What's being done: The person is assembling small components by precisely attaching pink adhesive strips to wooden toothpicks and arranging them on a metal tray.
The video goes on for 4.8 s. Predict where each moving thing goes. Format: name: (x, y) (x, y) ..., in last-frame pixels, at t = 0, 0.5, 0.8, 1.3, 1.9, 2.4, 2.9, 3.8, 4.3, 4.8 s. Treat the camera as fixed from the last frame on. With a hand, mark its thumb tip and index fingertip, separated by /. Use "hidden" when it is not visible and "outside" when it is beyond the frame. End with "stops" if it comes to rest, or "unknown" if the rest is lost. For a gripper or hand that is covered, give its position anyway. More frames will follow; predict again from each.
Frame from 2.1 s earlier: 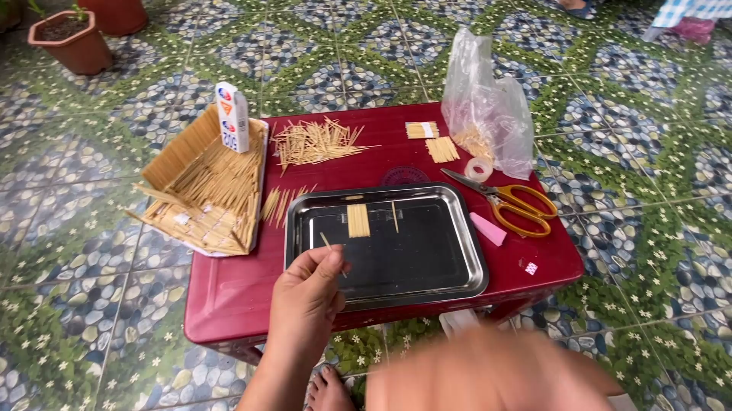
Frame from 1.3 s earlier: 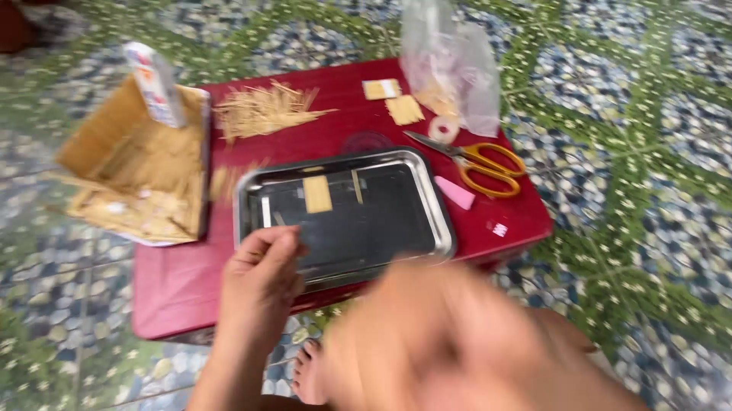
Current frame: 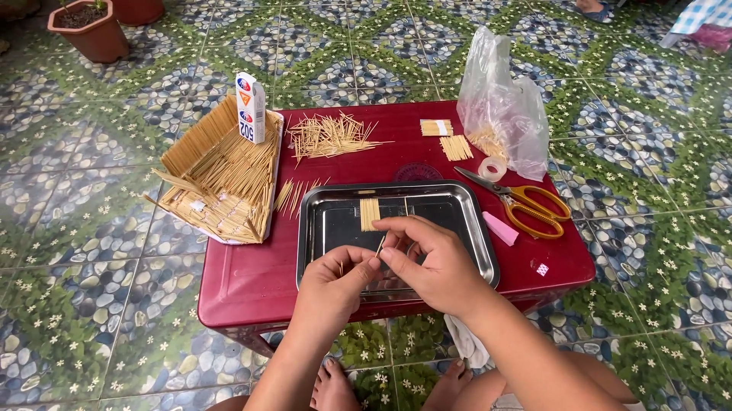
single wooden toothpick: (379, 249) (366, 253) (355, 259) (371, 261) hidden hidden (383, 264) (378, 254) (365, 246) (378, 250)
pink adhesive strip piece: (501, 228) (501, 228) (501, 228) (501, 228) (501, 228) (501, 228) (501, 228) (505, 215) (506, 210) (411, 225)
left hand: (377, 258)/(378, 266) (370, 254)/(371, 263) (368, 257)/(371, 263) (384, 263)/(384, 268) (386, 268)/(383, 275) (374, 259)/(372, 267) (386, 272)/(383, 282) (379, 269)/(374, 280) (367, 258)/(371, 256) (374, 266)/(378, 269)
right hand: (386, 253)/(375, 227) (394, 264)/(374, 250) (396, 262)/(376, 247) (382, 256)/(379, 250) (387, 252)/(386, 249) (385, 263)/(381, 265) (386, 248)/(387, 255) (434, 212)/(434, 217) (505, 218)/(509, 213) (409, 240)/(412, 227)

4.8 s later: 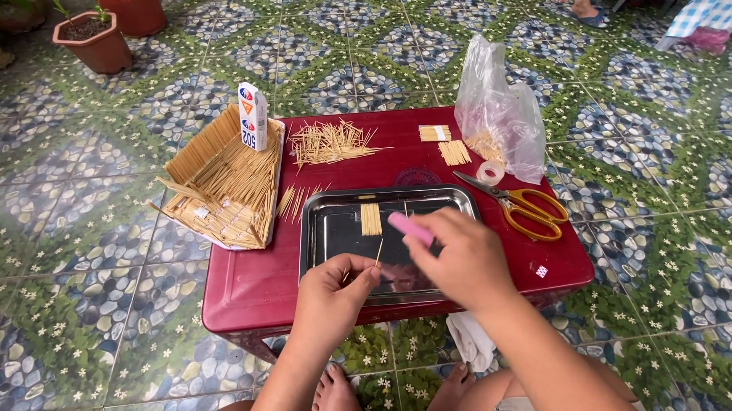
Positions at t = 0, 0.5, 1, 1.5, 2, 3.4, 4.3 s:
single wooden toothpick: (379, 255) (375, 252) (378, 253) (379, 256) (366, 254) (373, 254) (359, 254)
pink adhesive strip piece: (411, 229) (408, 229) (391, 259) (412, 220) (387, 265) (476, 215) (499, 232)
left hand: (375, 270)/(379, 273) (373, 267)/(379, 271) (376, 268)/(381, 273) (376, 270)/(379, 277) (371, 261)/(373, 273) (373, 266)/(380, 274) (361, 257)/(363, 259)
right hand: (409, 244)/(412, 231) (409, 243)/(404, 228) (385, 254)/(387, 266) (405, 225)/(404, 231) (388, 264)/(384, 267) (462, 207)/(477, 226) (371, 278)/(373, 266)

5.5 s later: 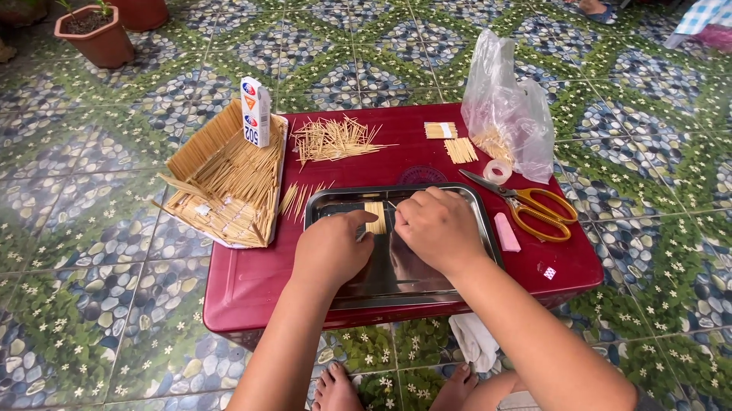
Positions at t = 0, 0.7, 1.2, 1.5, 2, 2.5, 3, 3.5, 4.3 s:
left hand: (366, 237)/(371, 218) (372, 245)/(383, 215) (376, 248)/(385, 217) (377, 249)/(382, 216) (379, 251)/(382, 218) (379, 248)/(382, 218) (374, 248)/(383, 219) stops
right hand: (406, 212)/(411, 222) (391, 232)/(405, 241) (390, 235)/(404, 241) (390, 234)/(404, 242) (390, 232)/(403, 243) (392, 238)/(400, 243) (400, 248)/(397, 250) (401, 251)/(395, 248) (405, 241)/(392, 226)

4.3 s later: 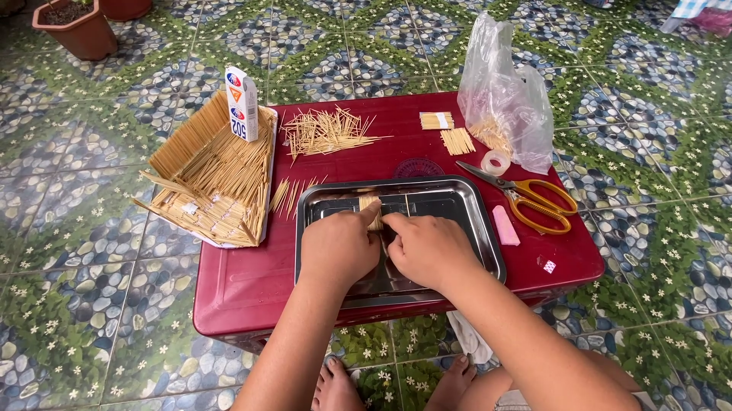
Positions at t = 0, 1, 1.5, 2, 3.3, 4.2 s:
right hand: (402, 237)/(388, 222) (400, 235)/(386, 221) (400, 238)/(386, 227) (400, 242)/(388, 231) stops

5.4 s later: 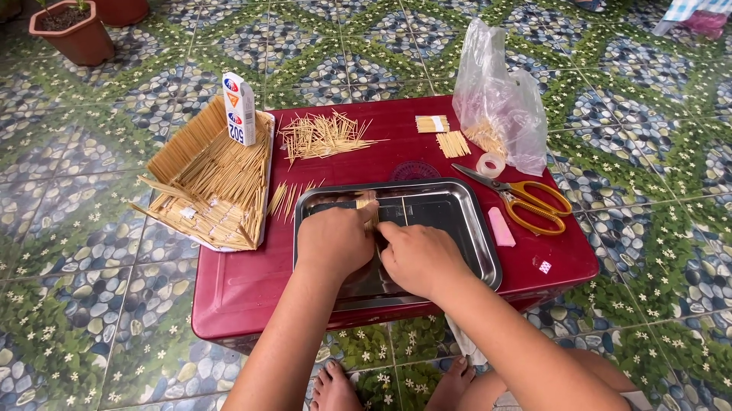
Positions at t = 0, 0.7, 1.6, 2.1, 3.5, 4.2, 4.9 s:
left hand: (364, 234)/(372, 216) (363, 237)/(372, 218) (363, 237)/(376, 213) (363, 235)/(374, 212) (371, 251)/(375, 230) (372, 247)/(375, 232) (372, 247)/(372, 239)
right hand: (396, 247)/(383, 234) (393, 248)/(384, 239) (394, 248)/(387, 239) (395, 249)/(385, 236) (393, 232)/(380, 218) (391, 222)/(381, 213) (361, 211)/(381, 204)

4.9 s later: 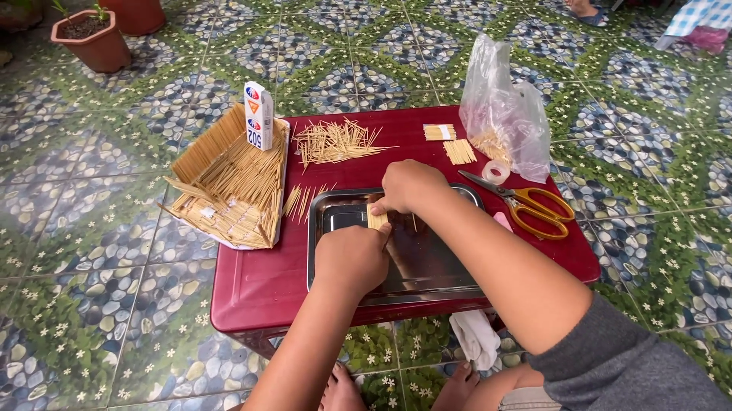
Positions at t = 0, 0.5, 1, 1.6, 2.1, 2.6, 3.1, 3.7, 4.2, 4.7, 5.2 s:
right hand: (372, 213)/(391, 206) (373, 222)/(399, 191) (372, 224)/(398, 190) (370, 223)/(397, 188) (366, 221)/(403, 197) (373, 229)/(400, 187) (372, 229)/(402, 187) (368, 222)/(399, 196) (368, 233)/(387, 189) (368, 226)/(395, 191) (366, 230)/(394, 190)

